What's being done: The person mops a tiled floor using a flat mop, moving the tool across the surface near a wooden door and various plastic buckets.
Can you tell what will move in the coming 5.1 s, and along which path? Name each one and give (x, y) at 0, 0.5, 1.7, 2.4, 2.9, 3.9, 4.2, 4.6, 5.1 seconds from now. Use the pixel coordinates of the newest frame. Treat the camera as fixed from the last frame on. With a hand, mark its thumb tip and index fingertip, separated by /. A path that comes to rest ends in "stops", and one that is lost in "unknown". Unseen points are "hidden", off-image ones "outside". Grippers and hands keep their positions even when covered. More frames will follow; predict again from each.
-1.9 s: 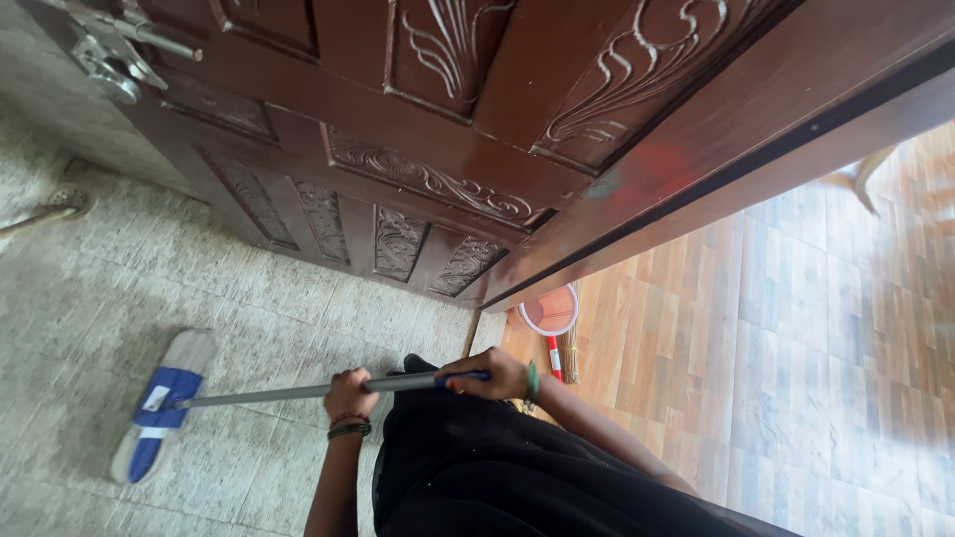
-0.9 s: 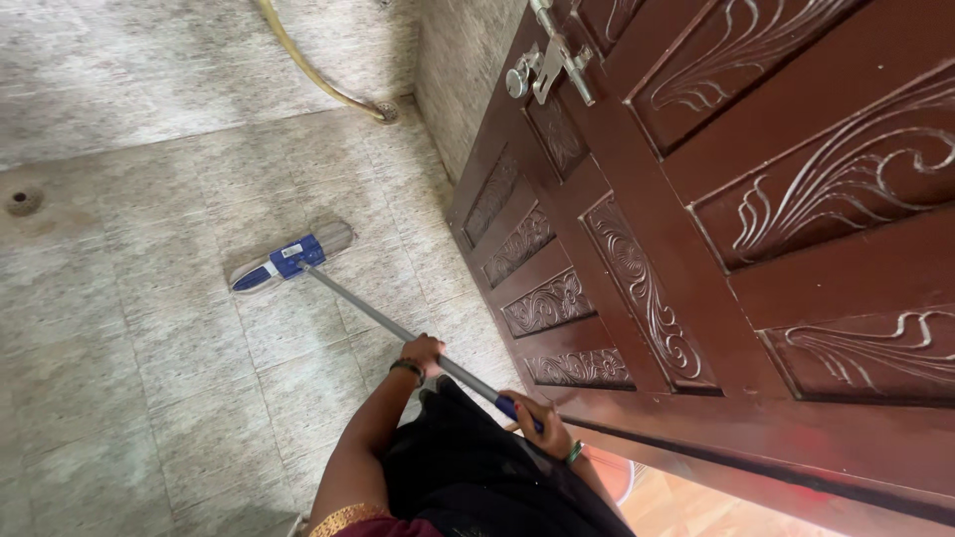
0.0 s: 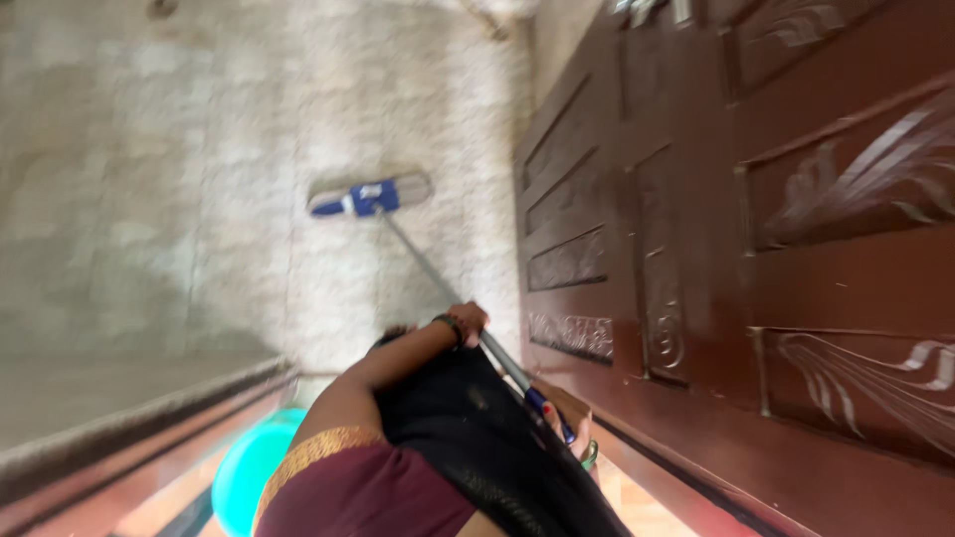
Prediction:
blue and grey flat mop: (422, 265) (381, 253) (363, 215) (372, 255) (346, 193) (374, 251) (364, 243) (351, 202) (360, 220)
left hand: (467, 337)/(474, 334) (447, 331)/(453, 326) (459, 313)/(454, 295) (482, 351)/(479, 340) (436, 291)/(435, 280) (467, 356)/(464, 340) (459, 354)/(464, 331) (448, 287)/(445, 271) (451, 323)/(452, 310)
right hand: (535, 415)/(526, 397) (498, 386)/(489, 373) (447, 318)/(449, 294) (450, 343)/(435, 334) (425, 291)/(400, 288) (451, 355)/(437, 349) (439, 353)/(424, 346) (424, 287)/(406, 284) (442, 333)/(427, 325)

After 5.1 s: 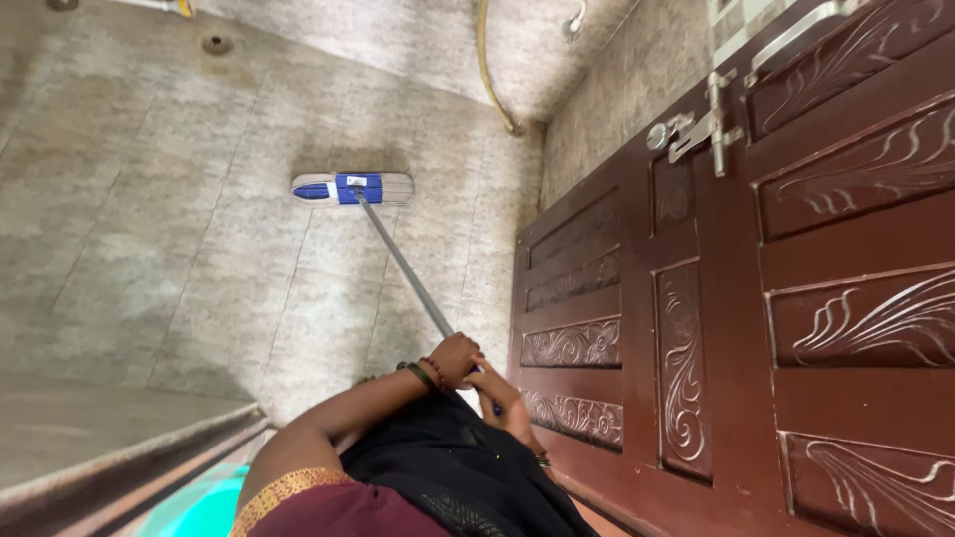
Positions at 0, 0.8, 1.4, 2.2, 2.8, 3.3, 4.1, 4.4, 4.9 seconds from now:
blue and grey flat mop: (406, 270) (400, 292) (378, 237) (418, 303) (430, 274) (396, 235) (419, 302) (417, 293) (375, 242)
left hand: (470, 384)/(473, 370) (485, 396)/(481, 380) (458, 331)/(452, 314) (493, 430)/(495, 405) (503, 371)/(483, 370) (460, 318)/(449, 315) (484, 396)/(486, 385) (490, 380)/(476, 378) (444, 326)/(429, 330)
right hand: (477, 393)/(465, 383) (477, 406)/(464, 406) (458, 334)/(440, 330) (505, 422)/(490, 417) (490, 386)/(483, 386) (467, 337)/(448, 330) (509, 404)/(494, 389) (486, 405)/(465, 393) (427, 351)/(400, 344)

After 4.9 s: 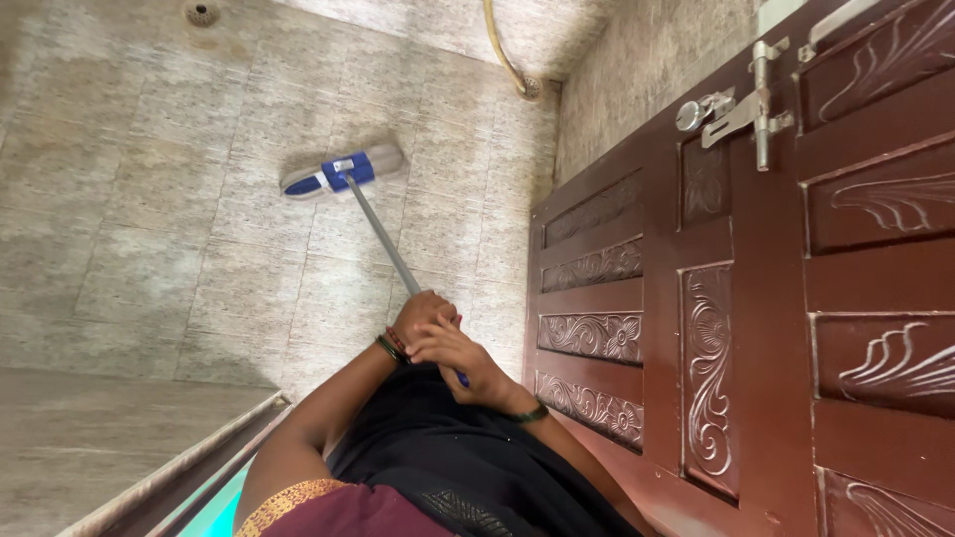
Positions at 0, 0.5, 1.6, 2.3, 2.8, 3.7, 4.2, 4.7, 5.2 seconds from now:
blue and grey flat mop: (385, 240) (380, 223) (344, 340) (318, 354) (382, 432) (419, 449) (381, 316) (404, 316) (432, 405)
left hand: (461, 322)/(446, 326) (459, 313)/(451, 311) (385, 458)/(368, 448) (364, 469)/(341, 458) outside outside (409, 447)/(386, 437) (437, 458)/(419, 451) outside
right hand: (444, 361)/(416, 357) (450, 351)/(426, 346) (375, 451)/(348, 447) (353, 439)/(332, 442) outside outside (407, 409)/(380, 400) (427, 412)/(403, 411) (460, 508)/(432, 514)

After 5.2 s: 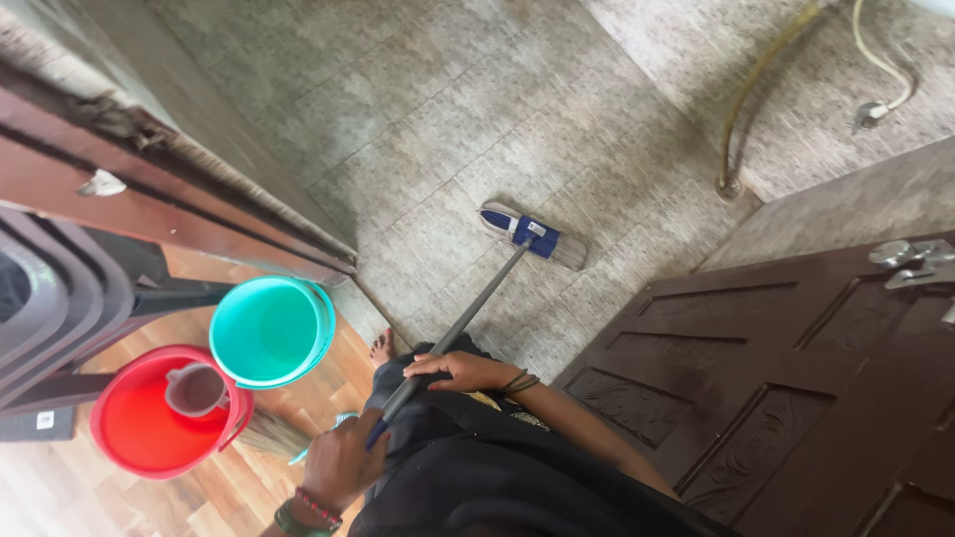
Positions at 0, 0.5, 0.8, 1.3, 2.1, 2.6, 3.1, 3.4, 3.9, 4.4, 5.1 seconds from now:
blue and grey flat mop: (480, 300) (524, 249) (557, 232) (528, 272) (538, 255) (550, 238) (508, 282) (522, 280) (542, 264) (549, 286) (531, 290)
left hand: (386, 438)/(380, 416) (451, 358)/(444, 348) (520, 314)/(516, 296) (454, 389)/(453, 358) (478, 353)/(473, 341) (478, 327)/(481, 311) (440, 381)/(432, 371) (457, 383)/(448, 379) (470, 362)/(464, 343) (466, 393)/(463, 372) (431, 397)/(431, 384)
right hand: (431, 391)/(408, 375) (469, 354)/(465, 316) (520, 312)/(515, 281) (469, 365)/(456, 342) (501, 321)/(488, 306) (504, 324)/(508, 275) (479, 356)/(470, 332) (480, 345)/(466, 322) (487, 332)/(481, 308) (487, 348)/(489, 325) (471, 362)/(454, 345)

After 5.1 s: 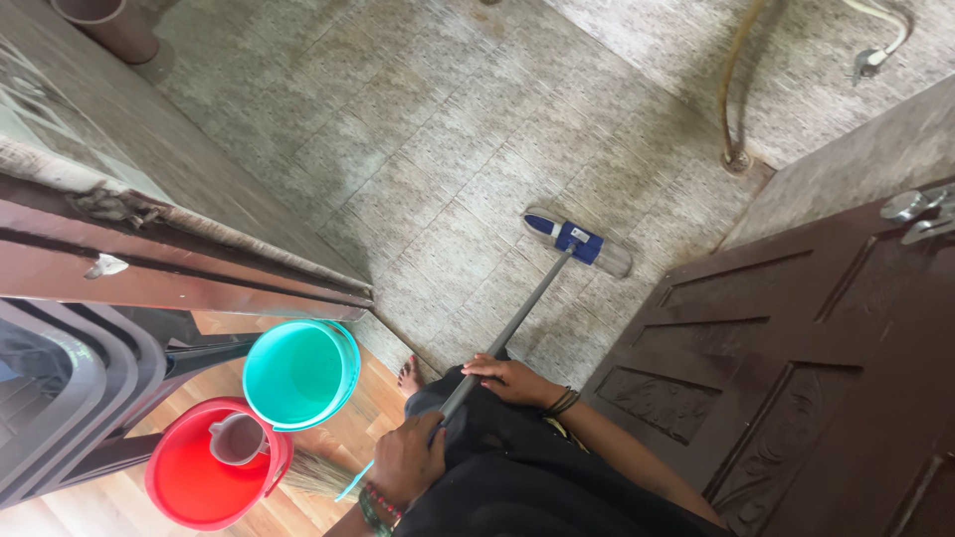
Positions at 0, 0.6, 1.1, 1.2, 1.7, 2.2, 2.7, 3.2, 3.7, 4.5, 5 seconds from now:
blue and grey flat mop: (528, 304) (577, 246) (551, 282) (542, 292) (556, 299) (586, 277) (552, 330) (523, 323) (562, 272) (570, 284) (535, 306)
left hand: (442, 432)/(441, 418) (525, 326)/(520, 320) (468, 393)/(467, 374) (451, 412)/(452, 389) (474, 411)/(472, 392) (503, 383)/(498, 366) (460, 457)/(456, 436) (408, 457)/(401, 450) (467, 355)/(459, 352) (470, 382)/(469, 369) (437, 416)/(434, 401)
right hand: (484, 388)/(464, 374) (531, 310)/(534, 272) (501, 353)/(497, 329) (489, 369)/(485, 345) (504, 364)/(496, 342) (520, 346)/(517, 318) (496, 397)/(494, 380) (463, 402)/(449, 390) (506, 333)/(502, 304) (512, 341)/(511, 318) (483, 375)/(472, 354)

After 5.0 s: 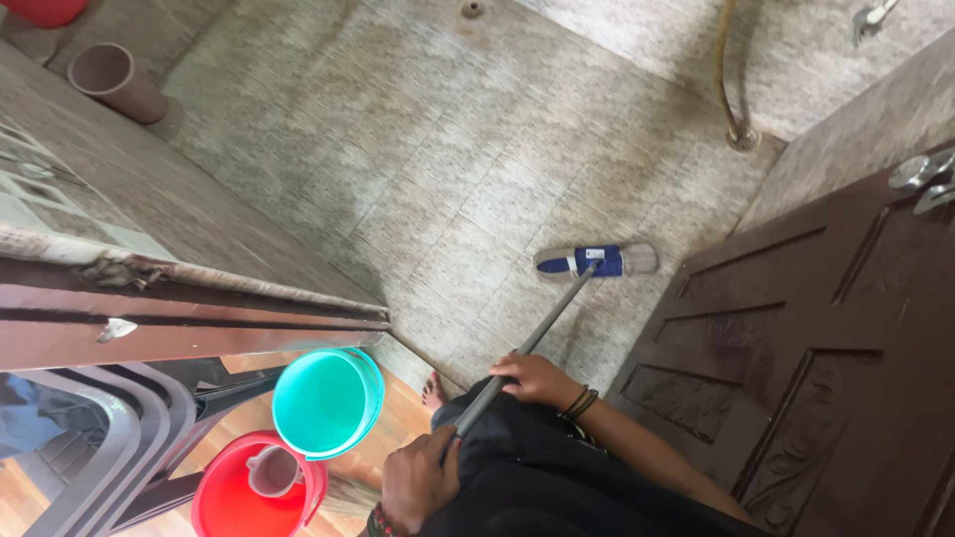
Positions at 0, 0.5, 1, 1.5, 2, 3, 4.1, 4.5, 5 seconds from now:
blue and grey flat mop: (548, 319) (589, 294) (581, 314) (550, 330) (574, 276) (567, 315) (570, 314) (550, 326) (573, 294)
left hand: (457, 442)/(453, 427) (521, 403)/(513, 399) (492, 439)/(499, 415) (456, 469)/(456, 446) (507, 352)/(511, 333) (483, 430)/(479, 412) (478, 421)/(474, 407) (464, 465)/(463, 447) (494, 403)/(489, 391)
right hand: (505, 393)/(492, 372) (549, 353)/(539, 334) (527, 377)/(525, 355) (499, 404)/(485, 380) (511, 353)/(504, 315) (490, 417)/(476, 395) (500, 408)/(481, 384) (486, 441)/(468, 422) (513, 384)/(503, 365)

